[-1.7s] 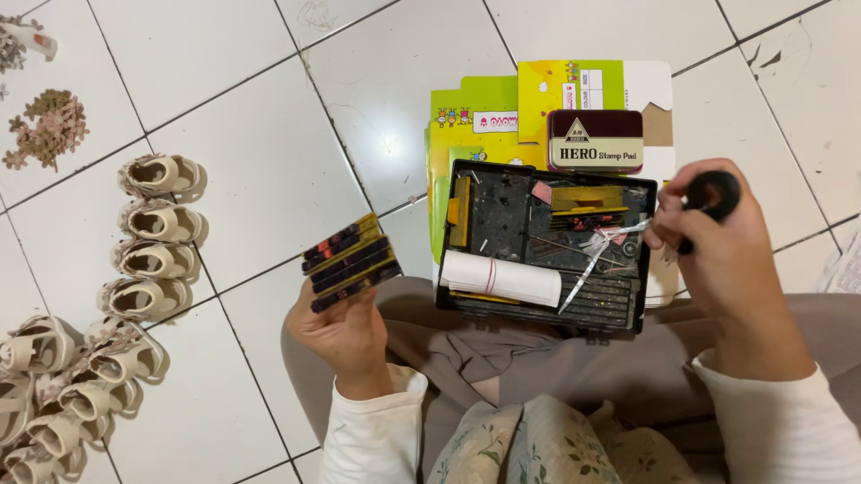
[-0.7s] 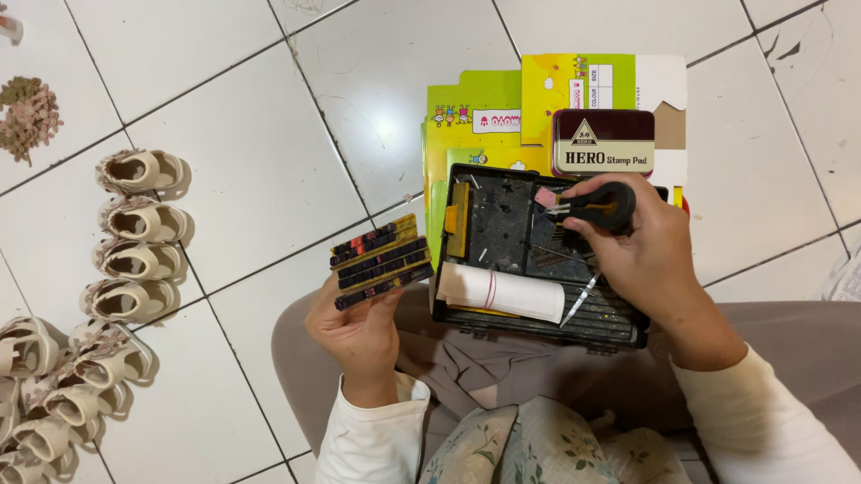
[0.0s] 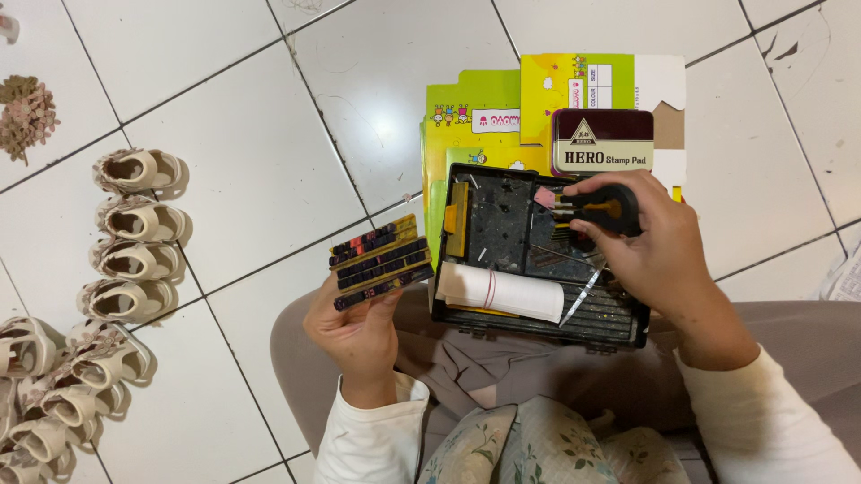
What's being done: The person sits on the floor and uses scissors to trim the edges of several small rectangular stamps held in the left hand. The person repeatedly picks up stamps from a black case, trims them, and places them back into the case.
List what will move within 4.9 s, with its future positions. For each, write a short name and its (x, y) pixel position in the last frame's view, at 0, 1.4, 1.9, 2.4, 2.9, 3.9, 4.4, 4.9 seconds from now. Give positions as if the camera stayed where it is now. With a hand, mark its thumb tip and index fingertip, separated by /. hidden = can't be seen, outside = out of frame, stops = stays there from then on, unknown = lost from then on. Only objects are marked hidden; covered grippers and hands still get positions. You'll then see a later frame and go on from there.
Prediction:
black-handled scissors (snips): (600, 208) (594, 202) (725, 314) (692, 346) (709, 350) (647, 396) (615, 378) (584, 374)
bunch of three yellow and black stamp strips: (381, 261) (394, 265) (500, 322) (518, 361) (522, 371) (564, 442) (564, 431) (563, 423)
left hand: (396, 283)/(384, 266) (413, 278)/(399, 265) (486, 333)/(490, 315) (492, 375)/(507, 360) (497, 380)/(512, 372) (530, 454)/(519, 435) (507, 433)/(505, 431) (509, 430)/(507, 429)
right hand: (574, 224)/(585, 187) (572, 221)/(586, 187) (635, 315)/(679, 268) (649, 366)/(645, 320) (661, 368)/(673, 328) (640, 417)/(587, 378) (588, 418)/(568, 370) (583, 414)/(535, 363)

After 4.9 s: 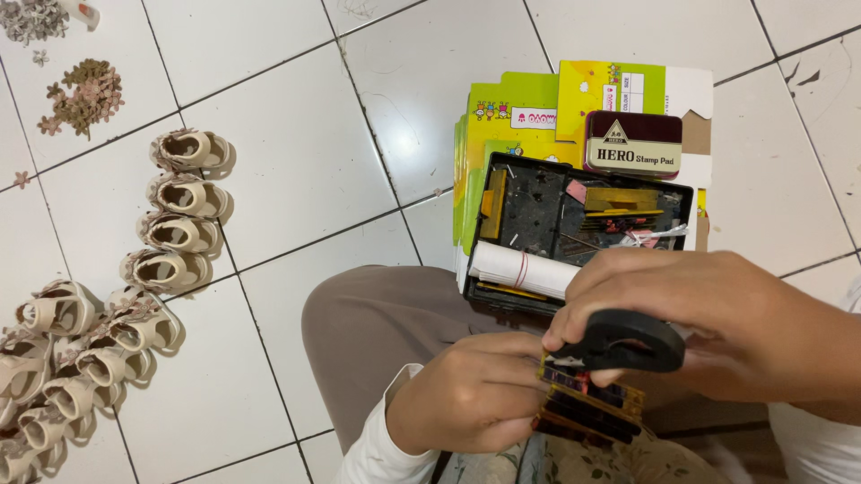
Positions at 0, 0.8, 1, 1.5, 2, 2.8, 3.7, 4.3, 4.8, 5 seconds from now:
black-handled scissors (snips): (616, 344) (671, 318) (777, 219) (687, 224) (529, 244) (562, 240) (557, 239) (576, 238) (528, 245) (527, 242)
bunch of three yellow and black stamp strips: (588, 403) (587, 381) (540, 338) (403, 218) (406, 218) (411, 217) stops
left hand: (534, 408)/(532, 406) (544, 398)/(545, 387) (514, 353)/(521, 344) (416, 240)/(407, 223) (416, 240)/(407, 220) (424, 240)/(416, 226) stops
right hand: (612, 384)/(570, 331) (639, 359)/(630, 301) (716, 264)/(739, 202) (647, 231)/(656, 212) (558, 237)/(517, 221) (587, 236)/(538, 215) (579, 235)/(529, 209) (572, 228)/(560, 214) (548, 245)/(517, 224) (549, 241)/(520, 220)

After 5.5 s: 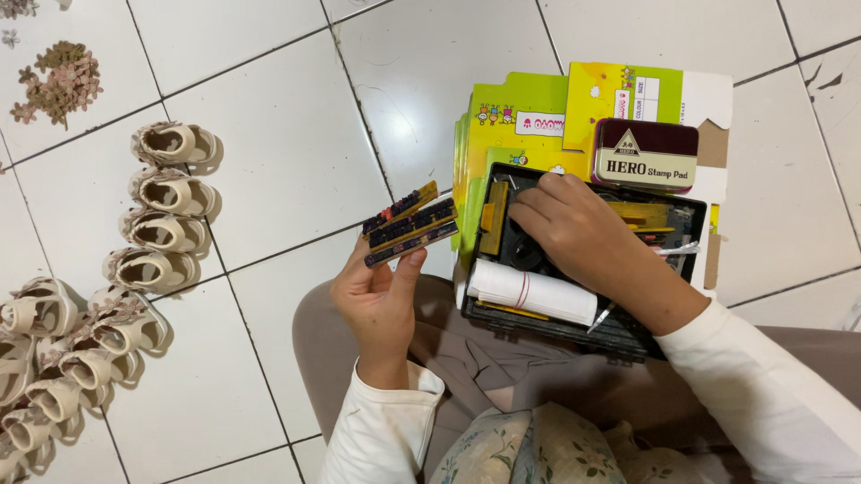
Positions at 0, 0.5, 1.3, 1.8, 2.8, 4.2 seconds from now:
black-handled scissors (snips): (525, 247) (663, 201) (641, 215) (565, 225) (570, 222) (606, 383)
bunch of three yellow and black stamp strips: (409, 225) (408, 226) (407, 227) (407, 230) (412, 230) (470, 319)
left hand: (422, 247)/(413, 229) (420, 250)/(409, 230) (416, 250)/(407, 226) (418, 255)/(410, 235) (425, 255)/(417, 240) (424, 284)/(483, 285)
right hand: (535, 232)/(518, 215) (622, 192)/(638, 197) (607, 220)/(608, 215) (534, 241)/(550, 204) (541, 240)/(560, 201) (553, 394)/(598, 346)

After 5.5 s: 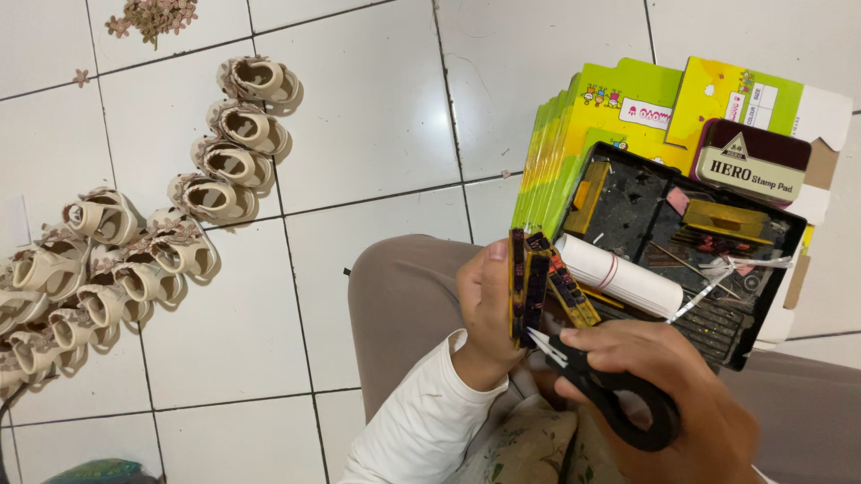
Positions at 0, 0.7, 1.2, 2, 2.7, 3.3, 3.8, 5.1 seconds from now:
black-handled scissors (snips): (609, 391) (643, 367) (628, 362) outside (590, 245) (614, 245) (804, 240) (747, 225)
bunch of three yellow and black stamp strips: (542, 285) (538, 283) (540, 281) (472, 258) (459, 247) (463, 249) (465, 241) (468, 234)
single yellow stamp holder: (725, 221) (725, 221) (725, 221) (725, 221) (725, 221) (725, 221) (725, 221) (699, 219)
left hand: (494, 243)/(546, 263) (492, 237)/(547, 257) (495, 240)/(548, 259) (450, 222)/(476, 233) (440, 207)/(460, 233) (443, 208)/(469, 234) (444, 203)/(467, 225) (449, 195)/(471, 219)
right hand: (557, 381)/(599, 348) (588, 368)/(640, 331) (575, 366)/(619, 333) outside (595, 227)/(578, 210) (617, 231)/(597, 205) (756, 227)/(761, 210) (708, 238)/(717, 207)

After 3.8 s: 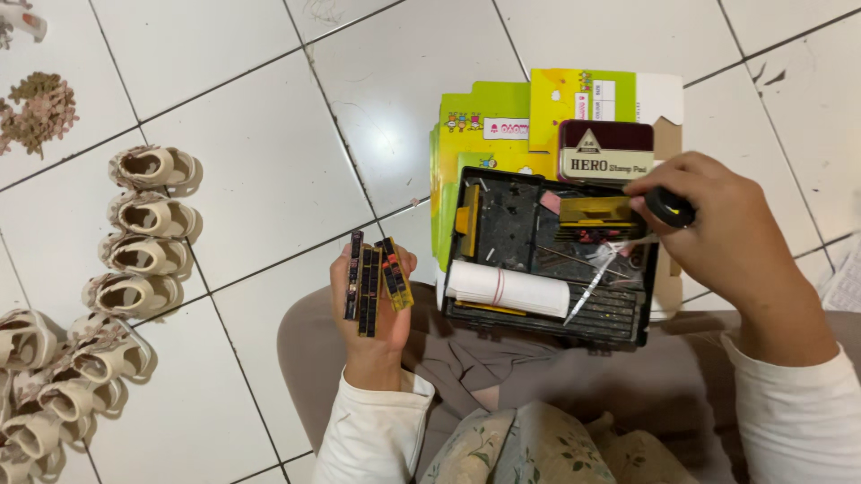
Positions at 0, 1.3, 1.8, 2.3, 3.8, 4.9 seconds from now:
black-handled scissors (snips): (669, 207) (623, 203) (647, 208) (595, 223) (651, 256) (624, 292)
bunch of three yellow and black stamp strips: (374, 280) (377, 272) (373, 272) (374, 273) (350, 277) (350, 278)
single yellow stamp holder: (595, 210) (580, 208) (600, 202) (540, 211) (502, 236) (502, 236)
left hand: (346, 249)/(371, 265) (349, 239)/(375, 258) (346, 241)/(373, 256) (349, 241)/(375, 258) (327, 244)/(354, 262) (325, 248)/(357, 265)
right hand: (629, 204)/(629, 188) (596, 222)/(594, 193) (607, 210)/(610, 190) (562, 220)/(567, 202) (620, 261)/(627, 235) (615, 290)/(613, 275)

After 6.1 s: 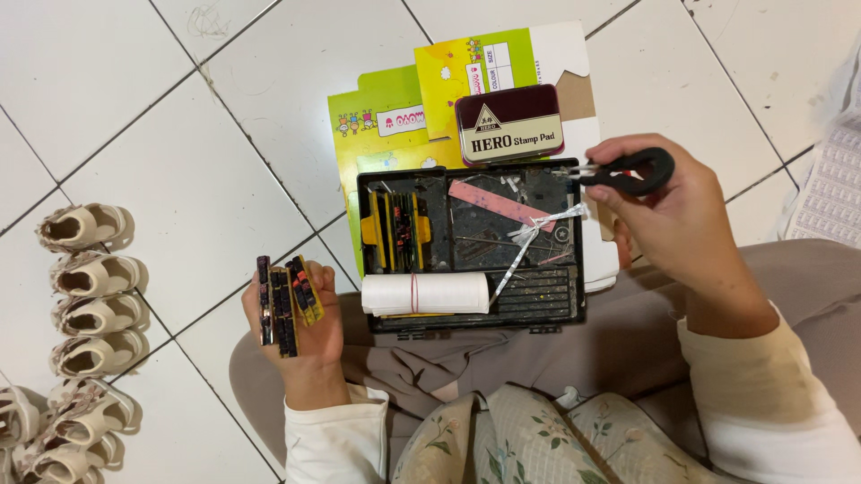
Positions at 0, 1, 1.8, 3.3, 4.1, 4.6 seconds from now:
black-handled scissors (snips): (623, 172) (615, 167) (589, 192) (588, 195) (525, 297) (462, 329)
bunch of three yellow and black stamp strips: (287, 301) (285, 303) (286, 304) (290, 303) (387, 297) (385, 309)
left hand: (255, 275)/(288, 290) (254, 276)/(288, 292) (253, 277)/(285, 294) (256, 276)/(290, 288) (353, 253)/(387, 261) (338, 245)/(374, 289)
right hand: (594, 192)/(600, 162) (589, 182)/(611, 146) (567, 215)/(580, 176) (567, 216)/(577, 179) (487, 304)/(508, 274) (429, 332)/(437, 297)

